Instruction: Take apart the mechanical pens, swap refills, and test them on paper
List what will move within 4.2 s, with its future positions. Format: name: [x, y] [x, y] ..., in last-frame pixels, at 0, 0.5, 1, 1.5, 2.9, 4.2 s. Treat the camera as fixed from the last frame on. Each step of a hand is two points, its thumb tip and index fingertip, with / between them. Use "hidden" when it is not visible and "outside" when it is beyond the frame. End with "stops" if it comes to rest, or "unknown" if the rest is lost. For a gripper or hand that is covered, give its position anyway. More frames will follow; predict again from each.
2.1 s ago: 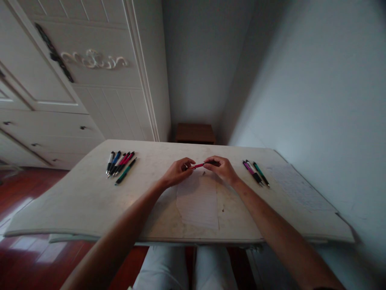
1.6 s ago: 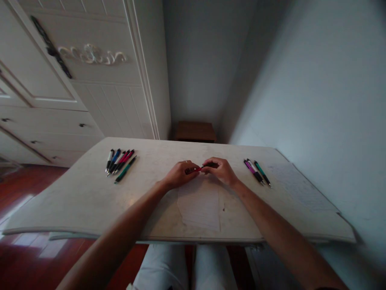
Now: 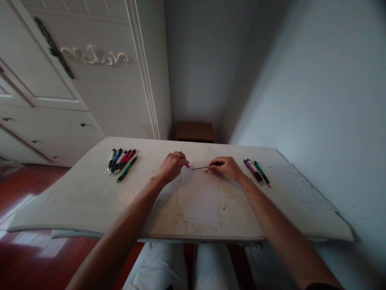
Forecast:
black pen grip section: [217, 164] [216, 164] [216, 164] [215, 162] [217, 160] [209, 161]
left hand: [185, 163]/[190, 165] [180, 160]/[188, 163] [178, 158]/[186, 160] [183, 162]/[186, 160] [188, 167]/[191, 167] [188, 164]/[191, 164]

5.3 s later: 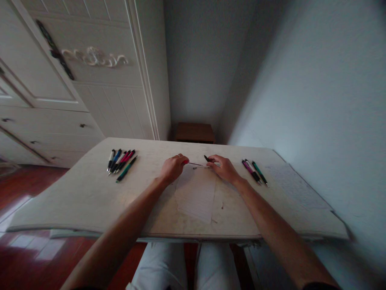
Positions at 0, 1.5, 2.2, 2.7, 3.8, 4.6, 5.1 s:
black pen grip section: [208, 159] [213, 157] [213, 164] stops
left hand: [185, 162]/[188, 164] [179, 161]/[183, 160] [170, 152]/[177, 152] [169, 155]/[176, 156] [169, 154]/[176, 156] [183, 160]/[186, 160] [183, 161]/[184, 161]
right hand: [207, 163]/[206, 160] [213, 159]/[211, 154] [214, 157]/[211, 160] [217, 156]/[214, 159] [217, 156]/[214, 158] [215, 156]/[213, 159] [208, 161]/[206, 162]

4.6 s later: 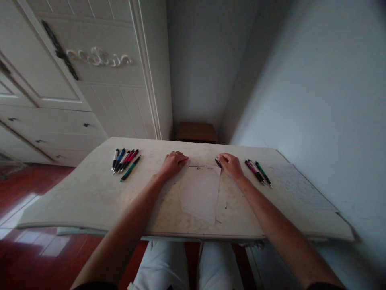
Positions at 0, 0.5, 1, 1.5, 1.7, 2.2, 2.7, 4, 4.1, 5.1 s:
thin ink refill: [198, 166] [198, 166] [198, 166] [197, 165] [197, 165] [203, 159] stops
right hand: [219, 156]/[216, 159] [212, 161]/[209, 161] [206, 164]/[202, 164] [203, 165]/[201, 166] [202, 164]/[202, 166] [209, 158]/[207, 159] [211, 158]/[209, 161] [210, 159]/[207, 156] [210, 159]/[208, 156] [210, 166]/[209, 167]

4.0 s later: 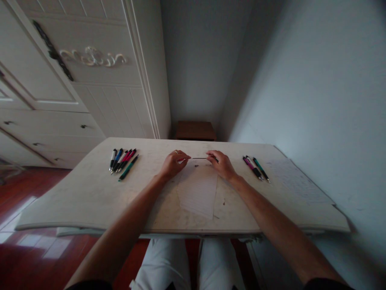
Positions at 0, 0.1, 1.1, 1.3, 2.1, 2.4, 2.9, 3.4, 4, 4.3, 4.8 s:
small pen spring: [208, 164] [208, 164] [209, 165] [211, 157] [210, 157] hidden hidden hidden hidden hidden hidden
right hand: [208, 157]/[205, 154] [208, 156]/[205, 154] [208, 163]/[207, 165] [212, 156]/[211, 157] [211, 157]/[210, 159] [211, 157]/[210, 159] [211, 157]/[210, 159] [206, 162]/[206, 161] stops

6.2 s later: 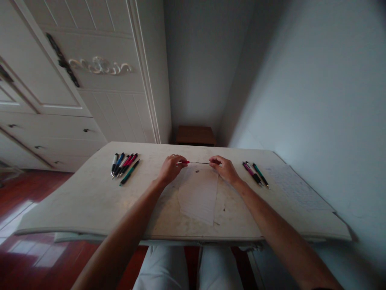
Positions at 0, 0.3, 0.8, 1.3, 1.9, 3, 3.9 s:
pink pen barrel: [184, 163] [184, 162] [185, 164] [187, 166] [189, 169] [191, 168] [186, 160]
thin ink refill: [203, 163] [203, 162] [203, 163] [201, 165] [201, 167] [201, 167] [196, 155]
left hand: [187, 163]/[187, 163] [187, 163]/[187, 163] [188, 165]/[189, 165] [190, 167]/[191, 166] [194, 169]/[195, 168] [195, 169]/[197, 168] [191, 160]/[191, 159]

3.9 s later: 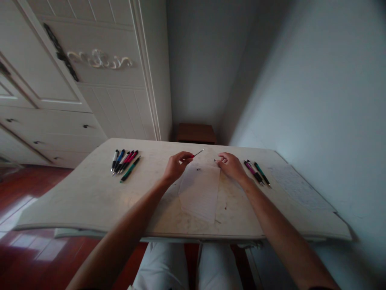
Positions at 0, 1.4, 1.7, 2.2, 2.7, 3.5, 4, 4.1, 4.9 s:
pink pen barrel: [188, 158] [189, 163] [189, 163] [189, 164] [192, 166] [193, 166] [193, 164] [193, 163] [197, 161]
black pen grip section: [220, 160] [215, 156] [214, 156] [212, 159] [205, 164] [205, 166] [207, 164] [207, 163] [211, 160]
thin ink refill: [198, 153] [201, 159] [201, 159] [200, 161] hidden hidden hidden hidden hidden
left hand: [192, 158]/[193, 157] [193, 164]/[195, 163] [192, 164]/[194, 163] [193, 164]/[195, 164] [196, 166]/[199, 166] [197, 167]/[199, 166] [196, 168]/[197, 157] [197, 166]/[193, 154] [194, 159]/[193, 163]
right hand: [217, 161]/[216, 157] [214, 157]/[216, 154] [214, 157]/[216, 155] [211, 160]/[213, 157] [204, 166]/[204, 163] [205, 163]/[207, 173] [204, 164]/[205, 166] [206, 163]/[207, 164] [209, 161]/[210, 162]

